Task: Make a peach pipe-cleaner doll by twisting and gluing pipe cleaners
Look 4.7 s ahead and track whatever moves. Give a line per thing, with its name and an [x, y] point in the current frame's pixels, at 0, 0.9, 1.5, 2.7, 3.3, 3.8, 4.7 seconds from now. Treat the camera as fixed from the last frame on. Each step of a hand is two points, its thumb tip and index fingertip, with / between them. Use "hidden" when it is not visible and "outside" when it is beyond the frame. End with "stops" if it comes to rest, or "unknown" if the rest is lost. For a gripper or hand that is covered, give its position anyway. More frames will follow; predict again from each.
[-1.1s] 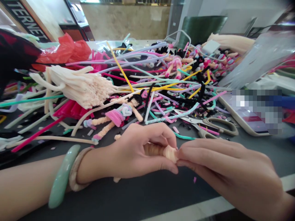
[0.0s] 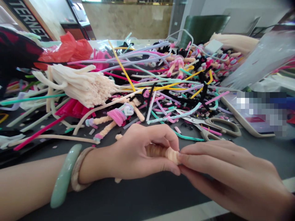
peach pipe-cleaner doll: [163, 152] [171, 162] [171, 160] [170, 159] [171, 163] [169, 161] [175, 159]
left hand: [181, 173]/[178, 156] [187, 184]/[183, 165] [186, 178]/[181, 162] [185, 171]/[178, 157] [184, 170]/[173, 166] [187, 179]/[177, 164] [190, 174]/[173, 168]
right hand: [189, 165]/[181, 168] [182, 167]/[192, 175] [179, 170]/[188, 176] [179, 166]/[191, 176] [177, 166]/[189, 177] [178, 170]/[190, 179] [177, 167]/[186, 177]

